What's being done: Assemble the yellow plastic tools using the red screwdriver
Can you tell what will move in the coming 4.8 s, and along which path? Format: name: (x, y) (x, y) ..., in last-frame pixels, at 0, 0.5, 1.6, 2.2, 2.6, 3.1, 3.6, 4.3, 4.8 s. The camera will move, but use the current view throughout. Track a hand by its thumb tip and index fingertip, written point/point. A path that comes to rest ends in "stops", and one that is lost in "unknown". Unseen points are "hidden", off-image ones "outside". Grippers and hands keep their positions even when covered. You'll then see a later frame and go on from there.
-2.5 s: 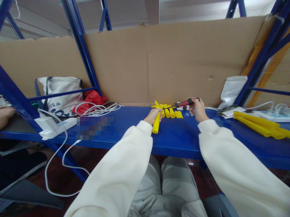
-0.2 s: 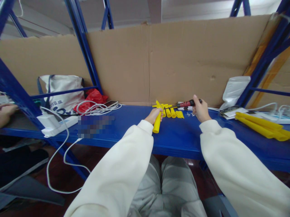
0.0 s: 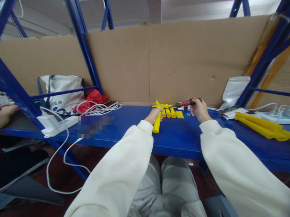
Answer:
red and black screwdriver: (186, 103) (186, 104) (186, 104) (186, 103) (182, 109) (168, 121) stops
left hand: (163, 111)/(163, 109) (163, 111)/(163, 109) (163, 111)/(162, 109) (163, 111)/(163, 109) (163, 111)/(163, 109) (165, 110)/(164, 109) (170, 115)/(170, 113) (171, 116)/(171, 116) (169, 115)/(169, 114)
right hand: (190, 96)/(194, 100) (191, 94)/(194, 100) (191, 95)/(195, 100) (194, 95)/(197, 100) (186, 99)/(190, 103) (171, 121)/(174, 119) (172, 113)/(174, 114) (174, 113)/(175, 114) (187, 109)/(185, 111)

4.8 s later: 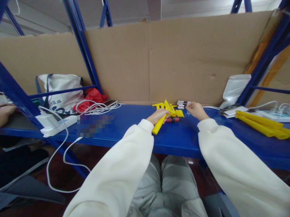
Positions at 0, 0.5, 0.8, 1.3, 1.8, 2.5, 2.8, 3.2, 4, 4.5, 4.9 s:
yellow plastic tool with tube handle: (162, 119) (162, 119) (163, 118) (182, 113) (183, 112) (157, 115) (157, 117) (156, 117) (156, 116) (156, 118) (158, 118)
red and black screwdriver: (169, 120) (169, 120) (169, 120) (169, 120) (169, 120) (169, 120) (169, 120) (169, 120) (174, 111) (186, 100) (184, 102)
left hand: (169, 114)/(169, 113) (169, 114)/(169, 113) (170, 112)/(170, 112) (188, 107)/(187, 106) (186, 107)/(189, 106) (161, 109)/(158, 104) (160, 111)/(157, 105) (161, 110)/(156, 104) (161, 109)/(155, 104) (165, 110)/(158, 105) (168, 112)/(165, 108)
right hand: (187, 108)/(185, 109) (194, 113)/(193, 115) (194, 112)/(193, 113) (198, 108)/(196, 109) (195, 111)/(192, 112) (195, 116)/(189, 115) (194, 117)/(188, 114) (179, 111)/(182, 115) (177, 104)/(181, 109) (196, 92)/(196, 98) (193, 92)/(193, 100)

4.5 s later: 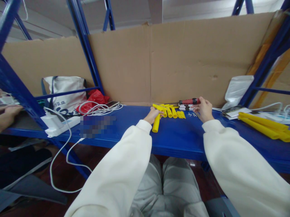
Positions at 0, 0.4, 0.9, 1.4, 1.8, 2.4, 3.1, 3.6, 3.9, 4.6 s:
left hand: (166, 111)/(159, 106) (169, 113)/(167, 109) (168, 114)/(167, 109) (170, 114)/(166, 109) (167, 116)/(162, 106) (167, 116)/(162, 107) (169, 114)/(162, 106) (165, 116)/(162, 106) stops
right hand: (197, 93)/(198, 99) (195, 94)/(195, 101) (194, 94)/(195, 101) (195, 93)/(194, 101) (196, 92)/(194, 98) (193, 96)/(191, 99) (191, 97)/(195, 98) stops

